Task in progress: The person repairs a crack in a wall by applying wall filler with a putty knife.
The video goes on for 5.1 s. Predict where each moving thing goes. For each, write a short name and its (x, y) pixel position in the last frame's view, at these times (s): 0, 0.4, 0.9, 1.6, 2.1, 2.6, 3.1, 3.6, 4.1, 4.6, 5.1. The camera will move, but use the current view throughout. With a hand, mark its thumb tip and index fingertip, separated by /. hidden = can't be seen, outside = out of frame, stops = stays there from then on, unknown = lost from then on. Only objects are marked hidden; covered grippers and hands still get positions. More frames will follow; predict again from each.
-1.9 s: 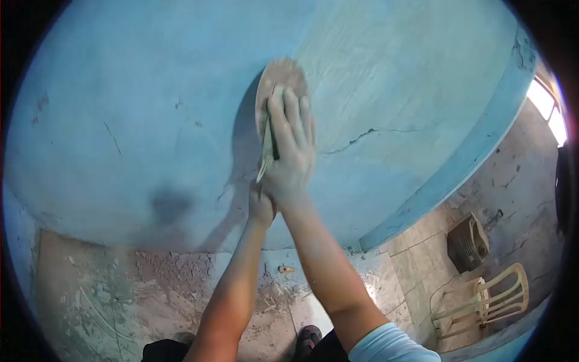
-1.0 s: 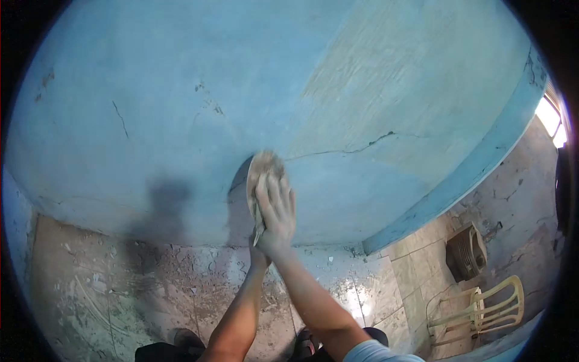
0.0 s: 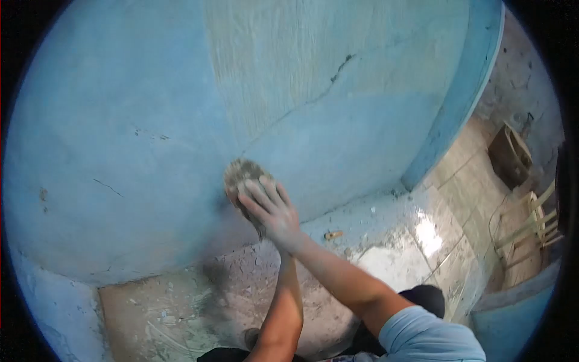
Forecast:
oval-bladed trowel with wooden handle: (249, 188) (232, 145) (221, 109) (256, 180) (243, 167) (319, 141) (293, 147) (283, 160) (276, 172) (288, 159) (288, 150)
triangular metal putty knife: (253, 217) (234, 181) (223, 156) (260, 216) (251, 201) (340, 163) (314, 154) (306, 173) (296, 177) (312, 169) (311, 159)
left hand: (271, 211)/(285, 205) (258, 184)/(273, 177) (254, 164)/(269, 156) (277, 206)/(285, 194) (274, 193)/(283, 182) (318, 200)/(329, 198) (311, 197)/(323, 209) (303, 207)/(318, 216) (300, 213)/(317, 223) (305, 209)/(321, 222) (307, 202)/(321, 218)
right hand: (254, 210)/(242, 194) (233, 171)/(222, 148) (215, 139)/(205, 111) (254, 203)/(244, 185) (247, 189)/(237, 170) (328, 157)/(334, 134) (309, 149)/(307, 133) (295, 164)/(288, 153) (288, 172)/(279, 158) (301, 163)/(295, 145) (299, 154)/(296, 137)

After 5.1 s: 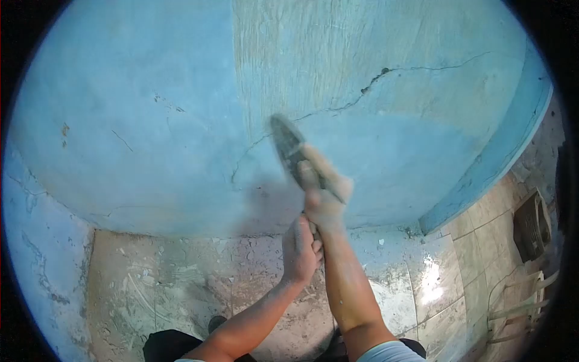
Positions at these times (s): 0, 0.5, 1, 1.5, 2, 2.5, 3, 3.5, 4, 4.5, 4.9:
oval-bladed trowel with wooden handle: (294, 155) (298, 152) (303, 144) (302, 142) (309, 140) (294, 140) (277, 146) (274, 139) (273, 137) (272, 134) (267, 132)
triangular metal putty knife: (314, 170) (317, 166) (322, 156) (321, 156) (326, 155) (312, 155) (298, 158) (294, 152) (294, 150) (292, 146) (287, 145)
left hand: (298, 215)/(309, 236) (298, 212)/(310, 232) (304, 208)/(311, 228) (302, 207)/(312, 227) (304, 205)/(314, 223) (296, 206)/(309, 222) (293, 207)/(306, 223) (292, 201)/(304, 219) (290, 200)/(303, 216) (289, 199)/(303, 212) (281, 196)/(297, 209)
right hand: (304, 162)/(305, 144) (300, 160)/(302, 144) (306, 152)/(308, 133) (315, 151)/(321, 134) (321, 150)/(329, 133) (306, 150)/(313, 133) (298, 155)/(300, 138) (292, 149)/(294, 132) (291, 147)/(294, 129) (301, 142)/(306, 126) (284, 143)/(286, 124)

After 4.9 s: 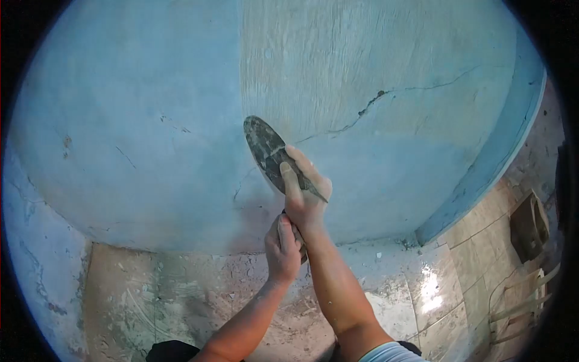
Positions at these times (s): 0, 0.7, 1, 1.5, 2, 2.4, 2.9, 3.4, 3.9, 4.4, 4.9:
oval-bladed trowel with wooden handle: (271, 156) (271, 152) (281, 147) (300, 139) (311, 136) (282, 134) (277, 134) (282, 114) (330, 115) (362, 131) (295, 176)
triangular metal putty knife: (290, 168) (291, 164) (299, 161) (315, 155) (323, 153) (299, 147) (296, 146) (300, 126) (339, 131) (366, 145) (301, 198)
left hand: (284, 216)/(299, 228) (281, 211)/(296, 226) (290, 210)/(301, 227) (288, 204)/(299, 222) (287, 202)/(293, 223) (280, 197)/(288, 221) (281, 199)/(290, 226) (282, 183)/(289, 208) (312, 178)/(317, 193) (329, 178)/(329, 191) (277, 211)/(282, 188)
right hand: (287, 166)/(289, 149) (297, 160)/(302, 143) (302, 155)/(309, 136) (308, 149)/(320, 132) (319, 147)/(329, 130) (301, 143)/(313, 121) (298, 144)/(306, 123) (310, 123)/(322, 103) (341, 126)/(359, 114) (363, 135)/(377, 126) (301, 190)/(306, 170)

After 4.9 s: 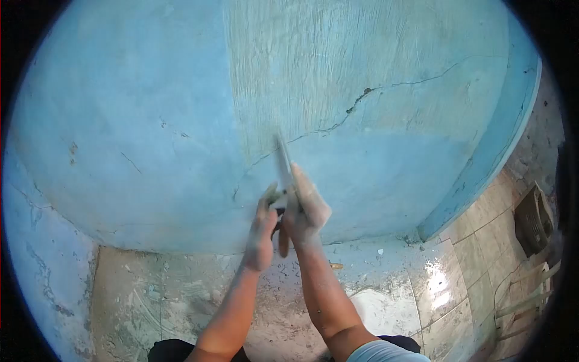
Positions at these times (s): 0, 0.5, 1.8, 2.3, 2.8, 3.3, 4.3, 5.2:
oval-bladed trowel with wooden handle: (285, 174) (226, 194) (264, 179) (266, 195) (258, 161) (254, 152) (240, 135) (280, 156)
triangular metal putty knife: (291, 195) (234, 211) (254, 185) (256, 199) (248, 165) (244, 157) (230, 138) (273, 158)
left hand: (269, 206)/(276, 186) (224, 190)/(238, 189) (254, 176)/(255, 174) (254, 189)/(252, 186) (246, 152)/(247, 149) (243, 146)/(245, 144) (231, 129)/(232, 125) (275, 155)/(270, 153)
right hand: (291, 187)/(294, 167) (246, 243)/(221, 203) (270, 229)/(269, 231) (271, 236)/(270, 235) (262, 213)/(259, 215) (259, 216)/(256, 219) (249, 195)/(249, 200) (285, 206)/(279, 211)

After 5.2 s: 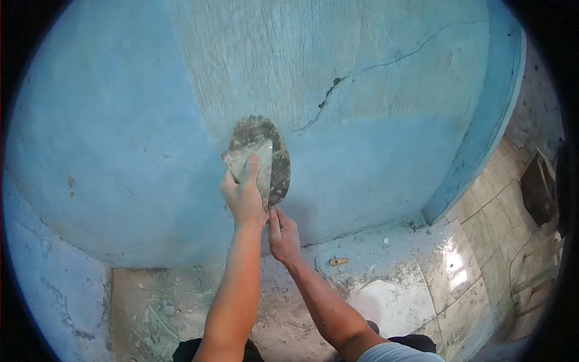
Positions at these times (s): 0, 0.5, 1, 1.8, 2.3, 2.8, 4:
oval-bladed trowel with wooden handle: (260, 162) (264, 182) (278, 166) (280, 196) (287, 171) (252, 211) (250, 210)
triangular metal putty knife: (252, 166) (257, 184) (270, 169) (273, 199) (277, 175) (244, 215) (240, 210)
left hand: (252, 163)/(250, 160) (256, 173)/(253, 172) (271, 160)/(268, 160) (276, 188)/(274, 185) (275, 167)/(276, 168) (242, 205)/(244, 200) (233, 200)/(243, 196)
right hand: (271, 211)/(268, 216) (271, 226)/(266, 229) (279, 216)/(272, 221) (287, 235)/(286, 239) (289, 220)/(286, 224) (264, 251)/(265, 257) (258, 259)/(252, 254)

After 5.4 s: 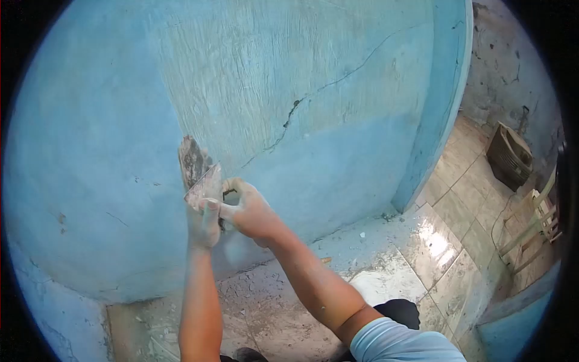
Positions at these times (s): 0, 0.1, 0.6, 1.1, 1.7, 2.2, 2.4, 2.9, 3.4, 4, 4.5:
oval-bladed trowel with wooden handle: (195, 170) (194, 172) (212, 199) (180, 198) (168, 200) (164, 200) (165, 200) (161, 198) stops
triangular metal putty knife: (206, 188) (213, 194) (238, 183) (296, 155) (299, 153) (291, 162) (288, 163) (260, 147) (269, 167) (271, 168) (268, 155)
left hand: (203, 198)/(209, 172) (193, 196)/(202, 174) (182, 189)/(221, 171) (144, 184)/(195, 159) (139, 182)/(180, 158) (135, 187)/(173, 158) (134, 187)/(173, 159) (132, 194)/(168, 158) stops
right hand: (207, 203)/(216, 195) (203, 209)/(211, 202) (241, 185)/(243, 178) (290, 160)/(303, 151) (300, 153)/(305, 147) (286, 163)/(291, 158) (286, 162)/(292, 156) (269, 146)/(270, 141) (280, 161)/(274, 157) (281, 167)/(266, 156) (271, 156)/(266, 151)

